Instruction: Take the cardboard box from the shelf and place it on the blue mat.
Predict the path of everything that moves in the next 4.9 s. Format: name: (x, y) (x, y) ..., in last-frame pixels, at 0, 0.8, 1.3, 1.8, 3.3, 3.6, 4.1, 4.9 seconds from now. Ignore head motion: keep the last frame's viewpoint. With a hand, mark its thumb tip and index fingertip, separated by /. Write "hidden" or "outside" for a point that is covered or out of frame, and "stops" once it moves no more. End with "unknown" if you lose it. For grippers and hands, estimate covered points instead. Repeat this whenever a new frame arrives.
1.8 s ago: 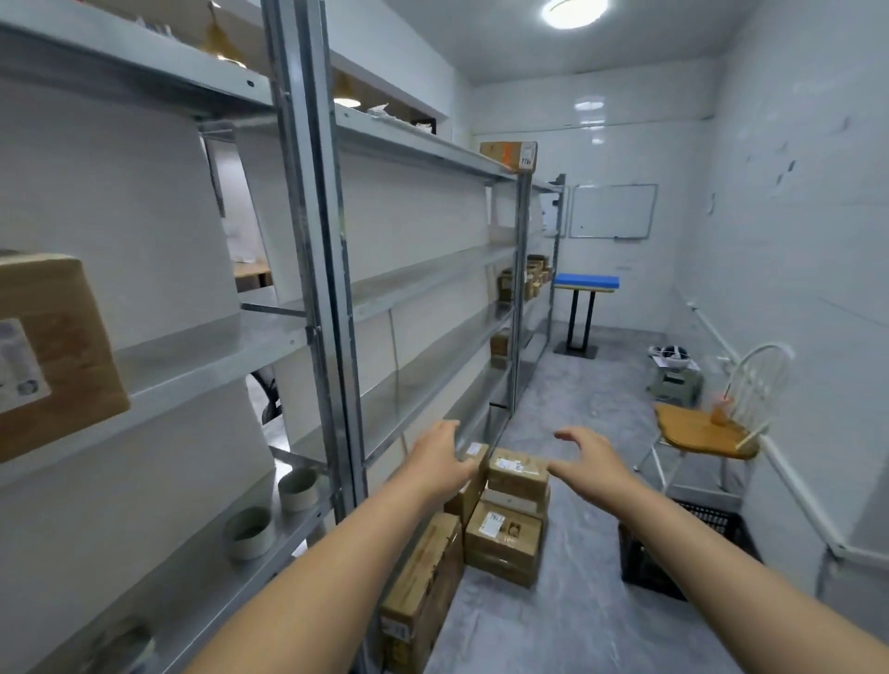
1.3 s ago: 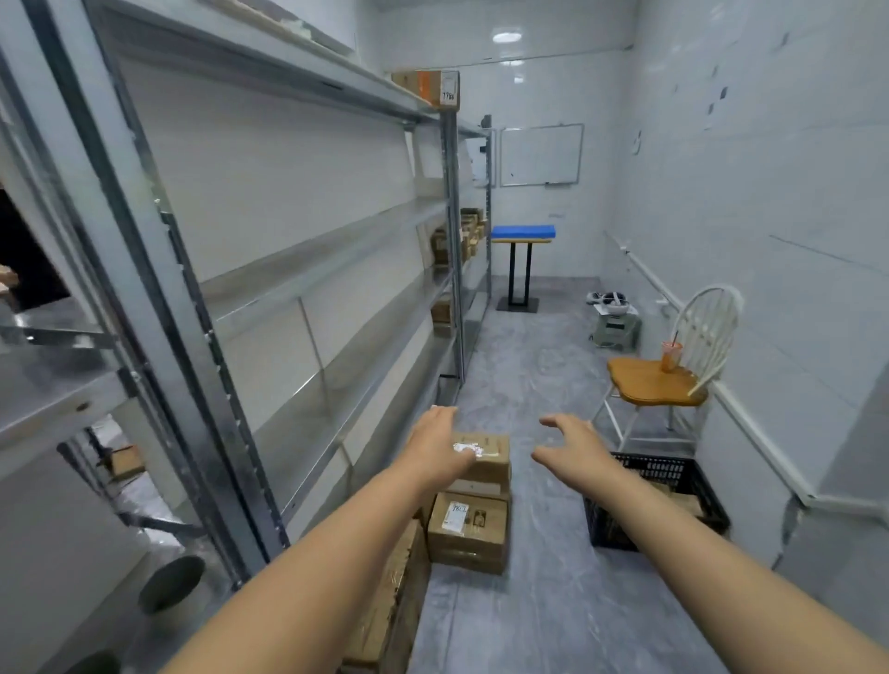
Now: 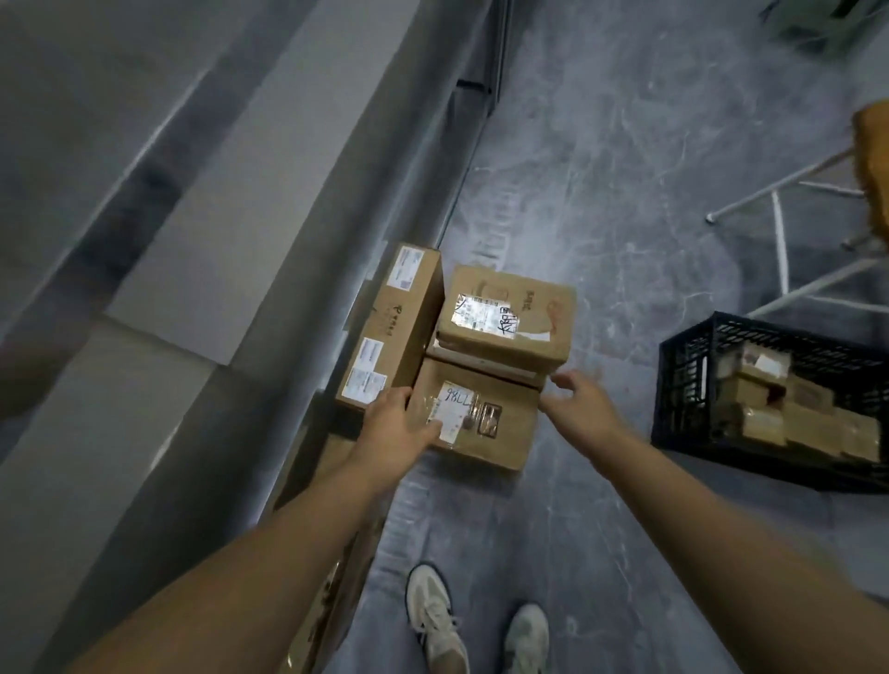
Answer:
cardboard box with wine-glass symbol: (475, 416) (483, 425) (482, 407) (482, 249) hidden hidden hidden hidden
left hand: (443, 420)/(412, 384) (424, 412)/(416, 417) (396, 399)/(387, 407) (172, 271)/(179, 323) unknown
right hand: (539, 395)/(545, 375) (505, 416)/(543, 426) (527, 388)/(581, 393) (692, 151)/(702, 172) unknown

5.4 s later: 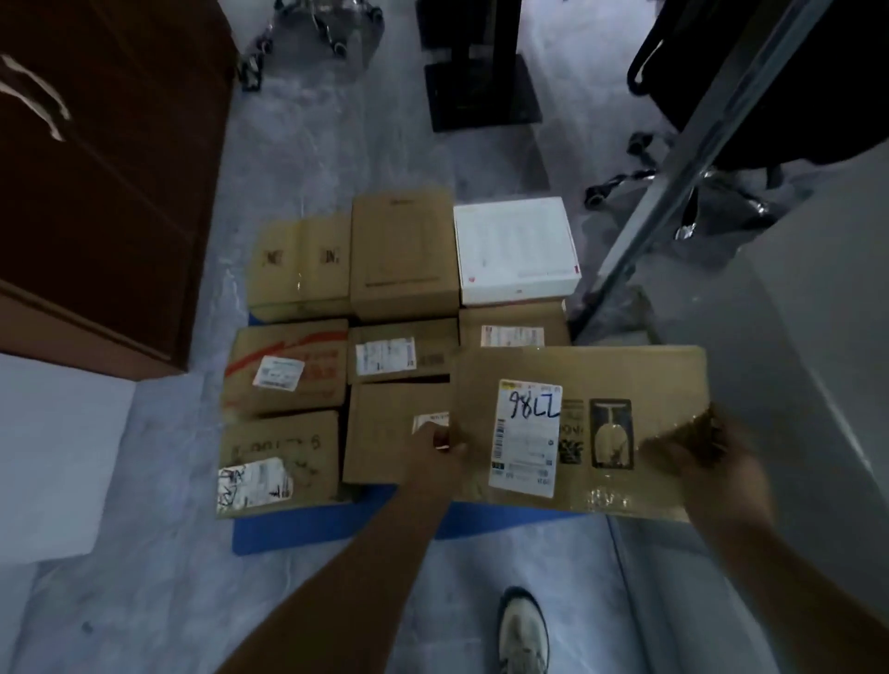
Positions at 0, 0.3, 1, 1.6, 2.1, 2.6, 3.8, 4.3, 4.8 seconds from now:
cardboard box with wine-glass symbol: (576, 428) (571, 426) (566, 432) (561, 466) (543, 446) (508, 452) (529, 433) (560, 439) (560, 439)
plain cardboard box with 7786 label: (393, 432) (393, 432) (393, 432) (393, 432) (393, 432) (364, 433) (362, 423) stops
left hand: (458, 445)/(455, 440) (466, 417)/(460, 416) (463, 446)/(461, 434) (477, 457)/(466, 459) (474, 463)/(467, 447) (451, 452)/(434, 447) (444, 437)/(424, 415) (301, 403)/(298, 385) (242, 416)/(185, 407)
right hand: (660, 452)/(679, 426) (656, 437)/(680, 397) (649, 430)/(672, 387) (638, 455)/(649, 428) (605, 438)/(613, 409) (583, 446)/(593, 409) (542, 417)/(543, 385) (352, 398)/(360, 374) (229, 425)/(257, 398)

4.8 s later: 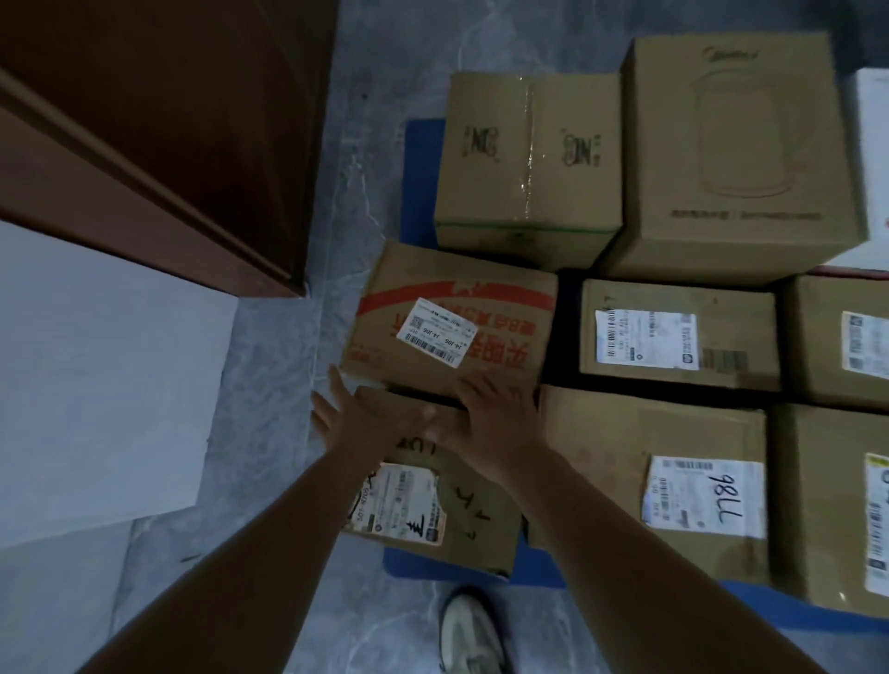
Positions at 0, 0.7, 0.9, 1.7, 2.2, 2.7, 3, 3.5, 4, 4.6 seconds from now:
cardboard box with red stripe: (451, 324) (481, 333) (484, 326) (489, 325) (489, 325) hidden hidden hidden hidden hidden
small cardboard box with handwriting: (433, 486) (450, 506) (459, 500) (488, 478) outside hidden hidden hidden hidden hidden
left hand: (435, 407)/(337, 369) (416, 377)/(387, 377) (405, 363)/(381, 360) (409, 437)/(416, 433) outside unknown
right hand: (427, 426)/(452, 378) (425, 531)/(411, 418) (440, 482)/(434, 401) (457, 474)/(483, 425) outside unknown

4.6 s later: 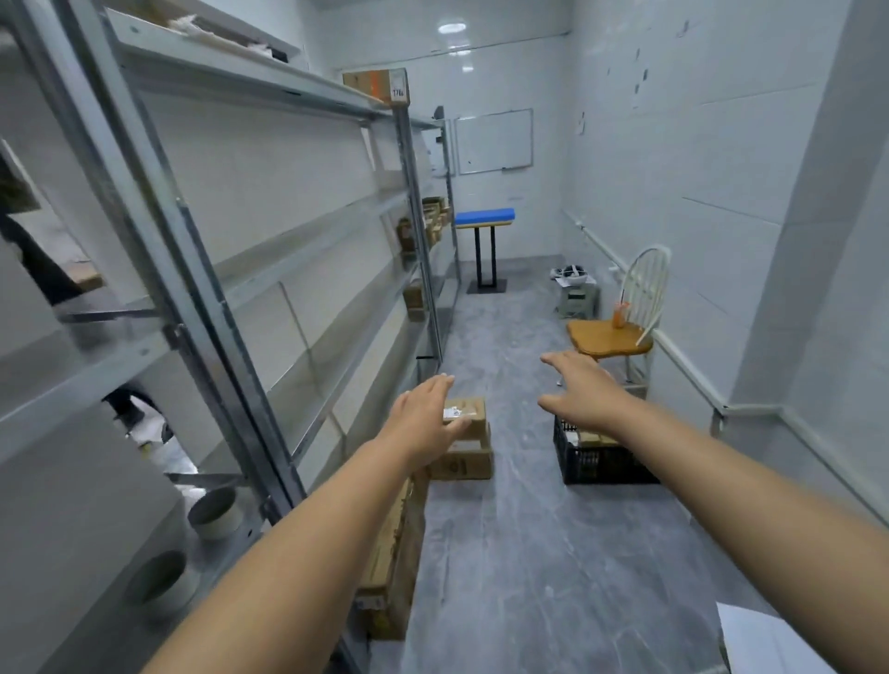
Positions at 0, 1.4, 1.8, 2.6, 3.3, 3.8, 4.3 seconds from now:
cardboard box with torn label and red circle: (465, 416) (465, 416) (465, 416) (459, 416) (446, 339) (415, 338) (349, 601)
left hand: (472, 414)/(451, 371) (445, 301)/(434, 287) (448, 314)/(437, 309) (442, 412)/(432, 415) (428, 344)/(424, 349) (400, 350)/(389, 356) (373, 667)/outside
right hand: (536, 397)/(542, 356) (467, 293)/(469, 282) (469, 314)/(472, 304) (472, 409)/(481, 415) (460, 323)/(465, 329) (424, 326)/(424, 324) (336, 553)/(315, 548)

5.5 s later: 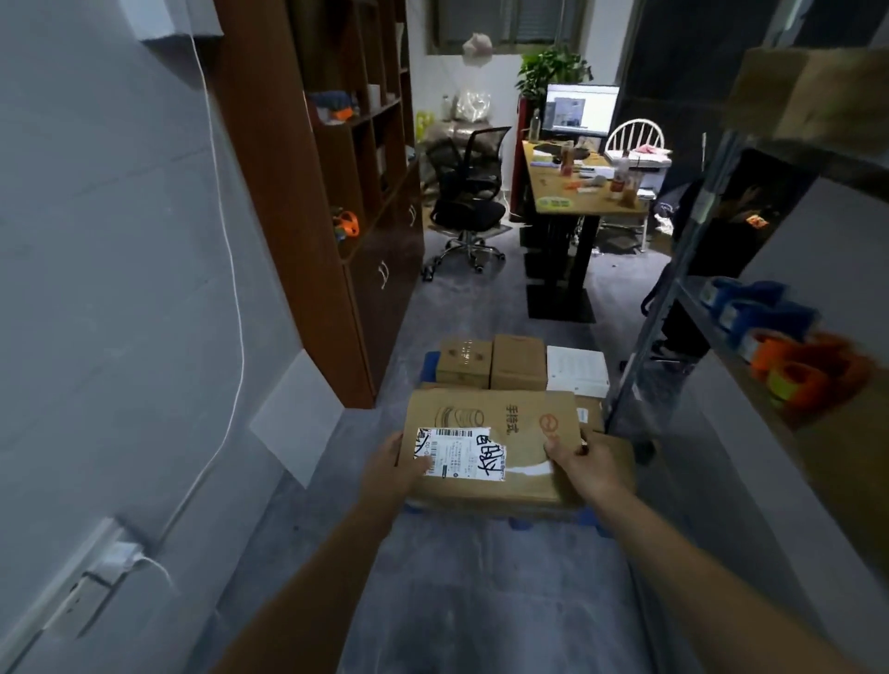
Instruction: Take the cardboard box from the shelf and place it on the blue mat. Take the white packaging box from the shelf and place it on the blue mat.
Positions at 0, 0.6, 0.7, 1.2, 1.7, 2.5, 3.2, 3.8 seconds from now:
cardboard box with torn label and red circle: (492, 445) (457, 332) (455, 323) (452, 342) (450, 385) (452, 389) hidden hidden
left hand: (432, 460)/(422, 439) (411, 317)/(401, 298) (415, 307)/(406, 290) (416, 322)/(414, 314) (421, 375)/(419, 362) (435, 369)/(437, 363) (555, 178)/(567, 157) (598, 169)/(633, 137)
right hand: (544, 442)/(558, 436) (486, 312)/(498, 312) (485, 302)/(499, 303) (476, 331)/(482, 328) (470, 370)/(476, 370) (474, 379)/(485, 380) (584, 182)/(613, 175) (622, 169)/(667, 150)

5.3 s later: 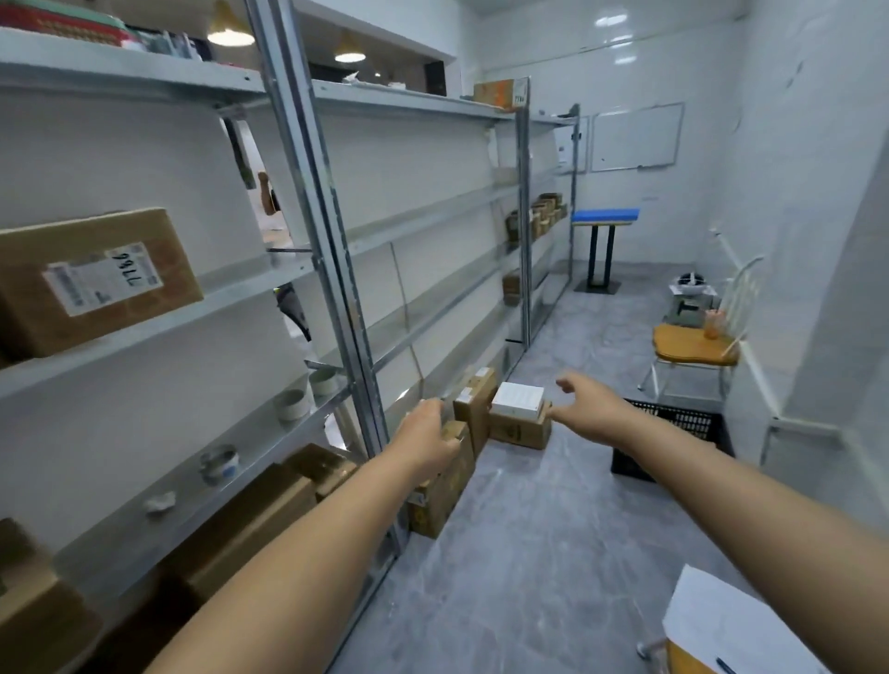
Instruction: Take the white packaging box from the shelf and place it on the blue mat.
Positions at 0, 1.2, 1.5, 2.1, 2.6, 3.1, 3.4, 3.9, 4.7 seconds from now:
white packaging box: (517, 400) (517, 400) (517, 400) (517, 400) (517, 400) (521, 399) (522, 378) (502, 297) (454, 284)
left hand: (460, 438)/(449, 407) (509, 305)/(503, 295) (515, 300)/(508, 290) (507, 301)/(503, 297) (505, 370)/(503, 372) (505, 393)/(499, 397) (507, 374)/(501, 377) (483, 295)/(478, 296) (443, 289)/(438, 288)
right hand: (547, 409)/(559, 382) (544, 302)/(551, 294) (547, 297)/(554, 291) (535, 296)/(543, 293) (535, 368)/(543, 370) (529, 398)/(539, 403) (533, 373)/(542, 376) (517, 296)/(522, 296) (464, 280)/(462, 276)

